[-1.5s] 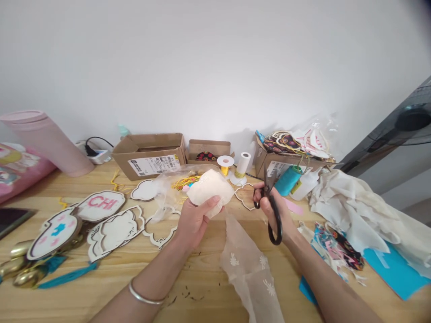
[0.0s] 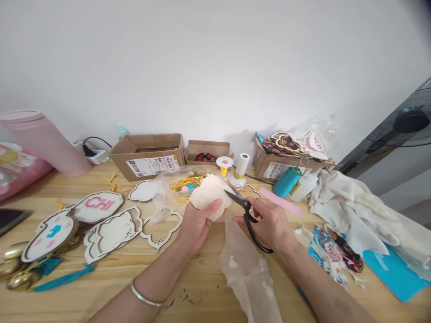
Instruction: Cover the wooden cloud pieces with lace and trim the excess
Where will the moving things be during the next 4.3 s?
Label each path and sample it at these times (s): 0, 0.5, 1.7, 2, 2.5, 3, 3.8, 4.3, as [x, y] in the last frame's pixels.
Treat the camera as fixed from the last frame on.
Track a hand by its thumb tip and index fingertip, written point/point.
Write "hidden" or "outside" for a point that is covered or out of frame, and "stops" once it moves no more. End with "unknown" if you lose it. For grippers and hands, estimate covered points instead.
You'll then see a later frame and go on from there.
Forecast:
left hand: [222, 200]/[217, 187] [222, 201]/[216, 188] [219, 197]/[213, 185] [219, 198]/[212, 186] [219, 198]/[212, 186] [217, 196]/[210, 185] stops
right hand: [239, 214]/[244, 203] [241, 213]/[246, 206] [241, 212]/[249, 206] [242, 211]/[251, 208] [241, 213]/[251, 210] [242, 212]/[250, 210] [243, 211]/[252, 212] [243, 215]/[255, 217]

